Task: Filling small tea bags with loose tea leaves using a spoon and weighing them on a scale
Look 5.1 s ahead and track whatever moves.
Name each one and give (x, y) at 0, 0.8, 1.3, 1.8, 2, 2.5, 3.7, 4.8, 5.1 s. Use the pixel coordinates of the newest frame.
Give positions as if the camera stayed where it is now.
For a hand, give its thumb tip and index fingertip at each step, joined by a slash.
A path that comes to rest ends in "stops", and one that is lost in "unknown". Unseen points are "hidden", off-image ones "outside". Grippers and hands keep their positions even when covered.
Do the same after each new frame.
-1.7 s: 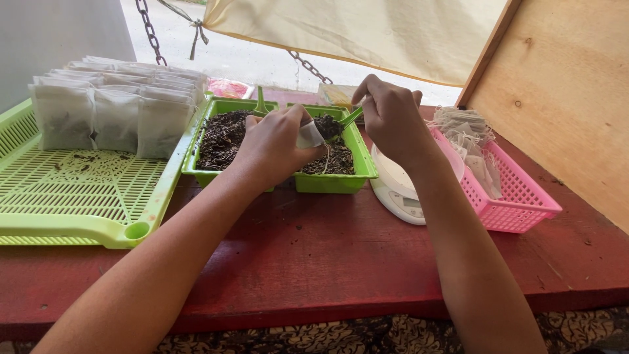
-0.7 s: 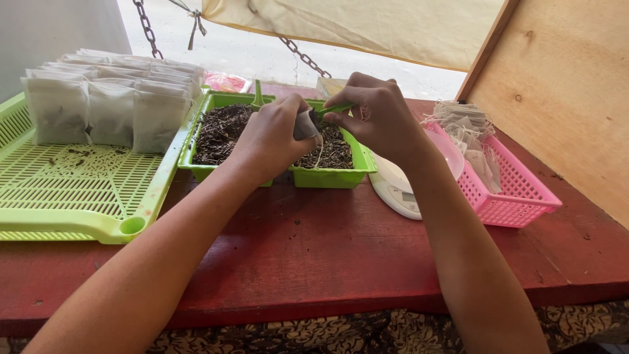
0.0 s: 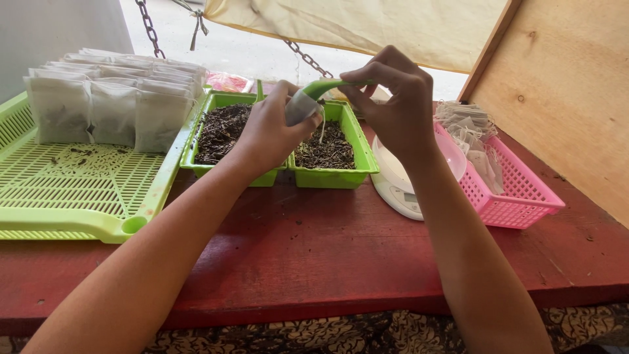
green plastic spoon: (320, 87) (328, 121) (322, 140) (324, 135) (322, 149) (337, 120) (342, 119) (333, 138) (333, 138)
white drawstring tea bag: (301, 108) (280, 91) (278, 95) (278, 96) (279, 96) (283, 97) (306, 111) (323, 87) (322, 97)
left hand: (321, 118)/(304, 106) (284, 84)/(293, 81) (291, 107)/(287, 83) (288, 106)/(289, 84) (287, 105)/(290, 84) (284, 95)/(301, 91) (298, 102)/(298, 81) (321, 108)/(317, 97) (317, 120)/(318, 103)
right hand: (337, 87)/(343, 77) (347, 118)/(337, 112) (340, 131)/(328, 124) (342, 129)/(330, 121) (339, 137)/(327, 134) (348, 118)/(338, 113) (357, 115)/(350, 114) (331, 113)/(332, 108) (337, 93)/(343, 101)

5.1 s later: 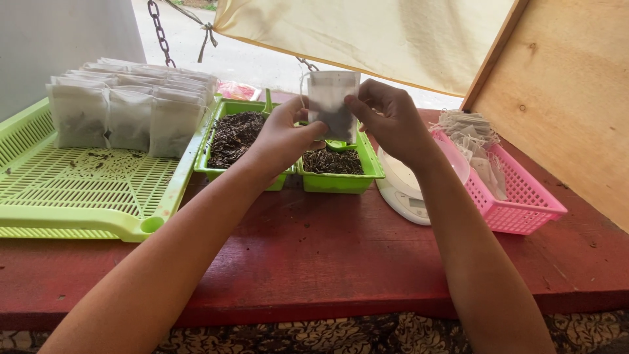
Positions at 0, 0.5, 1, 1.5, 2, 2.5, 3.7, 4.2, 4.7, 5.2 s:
white drawstring tea bag: (332, 105) (333, 100) (334, 84) (336, 85) (336, 91) (340, 92) (334, 94) (336, 100) (335, 98) (333, 106)
left hand: (327, 126)/(327, 110) (331, 131)/(328, 110) (330, 118)/(328, 97) (320, 116)/(322, 98) (325, 114)/(321, 101) (331, 118)/(327, 106) (327, 114)/(321, 102) (334, 115)/(325, 103) (325, 111)/(320, 106) (334, 111)/(331, 102)
right hand: (347, 101)/(352, 109) (354, 90)/(350, 97) (346, 105)/(350, 106) (337, 122)/(339, 118) (329, 127)/(332, 113) (330, 123)/(337, 112) (332, 113)/(334, 103) (327, 111)/(330, 107) (340, 93)/(349, 108) (336, 102)/(340, 104)

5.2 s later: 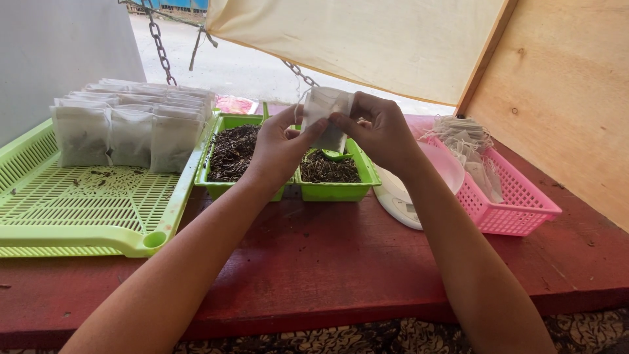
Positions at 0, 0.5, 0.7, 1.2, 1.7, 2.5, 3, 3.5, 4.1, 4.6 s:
white drawstring tea bag: (326, 118) (320, 124) (321, 123) (321, 128) (320, 131) (321, 133) (324, 120) (329, 107) (155, 110) (140, 143)
left hand: (327, 123)/(324, 114) (321, 122)/(317, 115) (327, 124)/(319, 112) (319, 125)/(312, 120) (316, 125)/(302, 107) (315, 123)/(311, 118) (328, 118)/(321, 114) (319, 105)/(314, 104) (122, 116)/(119, 109) (100, 167)/(100, 151)
right hand: (328, 114)/(333, 115) (330, 114)/(334, 123) (336, 112)/(343, 119) (335, 112)/(331, 114) (325, 125)/(327, 117) (322, 125)/(325, 123) (324, 114)/(325, 113) (322, 98)/(322, 104) (154, 112)/(144, 111) (136, 141)/(136, 133)

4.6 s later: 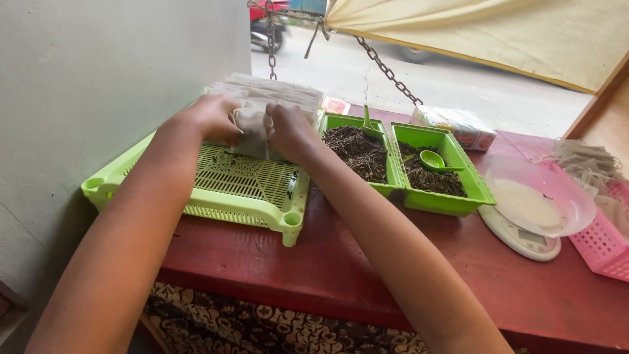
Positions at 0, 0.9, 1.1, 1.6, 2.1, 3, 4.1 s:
left hand: (240, 147)/(241, 134) (240, 149)/(245, 146) (238, 149)/(244, 147) (247, 143)/(247, 145) (299, 87)/(271, 107) outside (478, 109)/(477, 104)
right hand: (266, 128)/(265, 121) (266, 150)/(258, 148) (268, 151)/(258, 149) (265, 142)/(260, 145) (492, 133)/(479, 131) (626, 234)/outside (510, 139)/(554, 107)

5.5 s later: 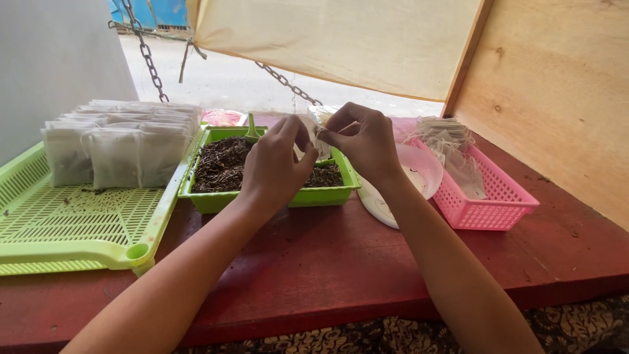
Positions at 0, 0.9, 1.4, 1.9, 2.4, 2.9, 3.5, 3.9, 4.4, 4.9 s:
white drawstring tea bag: (313, 140) (301, 162) (300, 164) (300, 164) (305, 160) (309, 151) (307, 159) (308, 157) (308, 141) (310, 158)
left hand: (310, 146)/(306, 144) (304, 142)/(300, 149) (303, 141)/(302, 153) (302, 143)/(303, 152) (307, 141)/(303, 147) (330, 164)/(313, 124) (322, 175)/(307, 140) (326, 179)/(304, 144) (290, 166)/(287, 132) (334, 185)/(318, 119)
right hand: (324, 137)/(326, 127) (316, 142)/(318, 134) (311, 146)/(310, 137) (312, 149)/(307, 128) (321, 147)/(312, 141) (317, 149)/(313, 138) (315, 157)/(307, 147) (316, 157)/(309, 140) (325, 146)/(326, 136) (311, 149)/(307, 142)

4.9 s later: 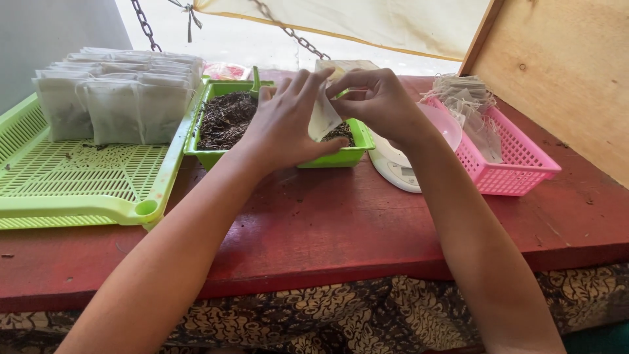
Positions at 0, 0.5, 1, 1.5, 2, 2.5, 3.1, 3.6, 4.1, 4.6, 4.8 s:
white drawstring tea bag: (323, 114) (325, 100) (327, 107) (326, 105) (324, 109) (323, 113) (315, 100) (281, 80) (288, 85) (286, 82) (291, 87)
left hand: (348, 144)/(334, 70) (332, 134)/(323, 61) (325, 128)/(330, 64) (296, 123)/(318, 83) (326, 140)/(329, 73) (329, 136)/(324, 91) (339, 114)/(318, 89) (302, 70)/(284, 79) (310, 84)/(289, 84) (308, 75)/(289, 88) (311, 82)/(291, 87)
right hand: (326, 104)/(321, 96) (333, 97)/(332, 92) (337, 108)/(322, 111) (330, 110)/(328, 99) (316, 118)/(319, 102) (323, 121)/(320, 108) (334, 89)/(334, 90) (342, 111)/(337, 110) (345, 105)/(339, 99) (342, 104)/(337, 101) (349, 95)/(340, 95)

